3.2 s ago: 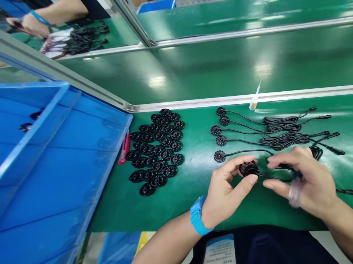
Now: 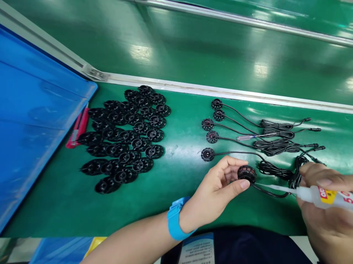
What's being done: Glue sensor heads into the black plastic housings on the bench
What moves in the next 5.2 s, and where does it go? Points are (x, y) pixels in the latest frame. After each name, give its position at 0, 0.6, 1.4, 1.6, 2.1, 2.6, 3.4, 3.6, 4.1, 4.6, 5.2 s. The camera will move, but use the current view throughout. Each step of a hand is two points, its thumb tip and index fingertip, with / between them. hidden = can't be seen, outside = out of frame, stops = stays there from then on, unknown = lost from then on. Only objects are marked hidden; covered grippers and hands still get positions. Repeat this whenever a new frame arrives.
black round sensor housing with cable: (247, 175) (247, 173) (247, 177) (249, 181) (246, 185) (243, 187) (249, 194) (250, 197) (250, 205) (250, 184) (249, 180)
small white glue bottle: hidden (312, 122) (263, 102) stops
left hand: (252, 183)/(248, 168) (252, 182)/(245, 168) (254, 186)/(245, 171) (257, 191)/(246, 175) (255, 198)/(242, 179) (253, 200)/(239, 181) (255, 211)/(244, 189) (259, 220)/(246, 194) (255, 217)/(248, 205) (259, 209)/(250, 174) (258, 200)/(255, 164)

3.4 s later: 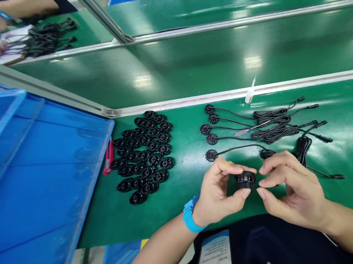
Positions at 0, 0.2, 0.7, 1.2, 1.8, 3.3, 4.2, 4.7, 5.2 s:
black round sensor housing with cable: (245, 180) (246, 183) (248, 190) (247, 172) (246, 169) (240, 171) (239, 165) (240, 167) (243, 172)
left hand: (252, 193)/(240, 177) (257, 201)/(240, 181) (255, 199)/(243, 189) (256, 192)/(245, 164) (254, 184)/(247, 153) (250, 185)/(244, 154) (245, 177)/(243, 152) (247, 180)/(247, 154) (252, 189)/(255, 161)
right hand: (260, 186)/(265, 190) (261, 189)/(269, 196) (262, 196)/(269, 204) (262, 180)/(266, 184) (260, 180)/(261, 183) (253, 196)/(251, 184) (247, 184)/(239, 168) (247, 180)/(242, 167) (249, 184)/(243, 174)

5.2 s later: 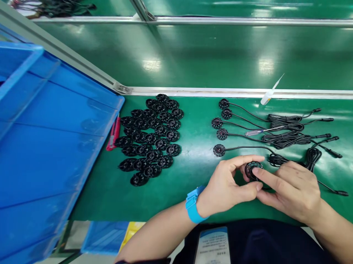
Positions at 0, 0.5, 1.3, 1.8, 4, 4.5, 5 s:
black round sensor housing with cable: (254, 171) (257, 178) (256, 178) (254, 176) (251, 169) stops
left hand: (261, 189)/(267, 162) (259, 197)/(270, 175) (256, 197)/(269, 176) (261, 193)/(267, 173) (259, 185)/(260, 158) stops
right hand: (257, 184)/(255, 173) (257, 194)/(256, 182) (254, 196)/(256, 182) (255, 189)/(256, 178) unknown

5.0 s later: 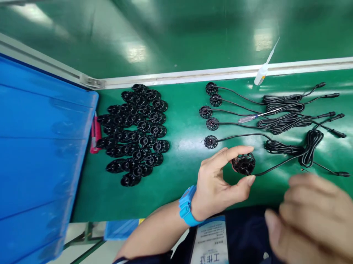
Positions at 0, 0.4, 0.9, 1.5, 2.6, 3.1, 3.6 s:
clear-handled screwdriver: (256, 116) (255, 118) (323, 162) (300, 175) (296, 174) (297, 177) hidden
left hand: (252, 179)/(252, 150) (250, 178)/(252, 152) (256, 180)/(254, 151) (256, 180)/(257, 151) (257, 180)/(257, 154) (259, 184)/(260, 159) (259, 183)/(259, 156)
right hand: (275, 191)/(283, 205) (276, 113)/(266, 114) (280, 169)/(297, 165) (267, 177)/(276, 176) (264, 173)/(268, 176) (265, 178)/(269, 181) unknown

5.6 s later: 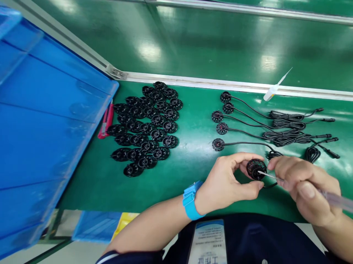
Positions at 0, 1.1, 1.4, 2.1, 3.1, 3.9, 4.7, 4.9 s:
black round sensor housing with cable: (256, 169) (255, 167) (252, 164) (246, 164) (251, 179) (257, 186) (258, 188) (254, 183)
clear-handled screwdriver: hidden (309, 184) (314, 197) (293, 183) (293, 199) (294, 201) (293, 202) (289, 196)
left hand: (265, 188)/(266, 163) (262, 186)/(263, 162) (260, 182)/(259, 157) (263, 184)/(241, 153) (263, 191)/(250, 179) (265, 198)/(257, 190) (265, 200)/(257, 193) (259, 192)/(254, 186)

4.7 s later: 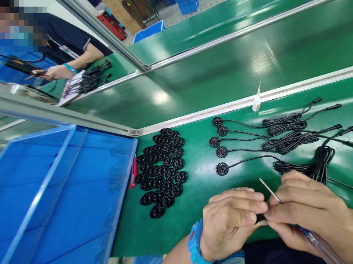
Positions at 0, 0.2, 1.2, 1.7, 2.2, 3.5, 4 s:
black round sensor housing with cable: (260, 217) (254, 212) (222, 194) (237, 194) (243, 216) (256, 217) (254, 217)
clear-handled screwdriver: (302, 229) (295, 223) (347, 204) (299, 194) (301, 232) (308, 221) (302, 220)
left hand: (271, 230)/(254, 227) (265, 220)/(250, 219) (233, 203)/(221, 192) (256, 209)/(235, 190) (268, 243)/(244, 200) (271, 228)/(256, 203) (268, 229)/(243, 190)
right hand: (272, 213)/(267, 223) (269, 215)/(267, 217) (322, 189)/(320, 187) (277, 200)/(272, 183) (271, 224)/(265, 225) (276, 210)/(278, 219) (270, 208)/(266, 204)

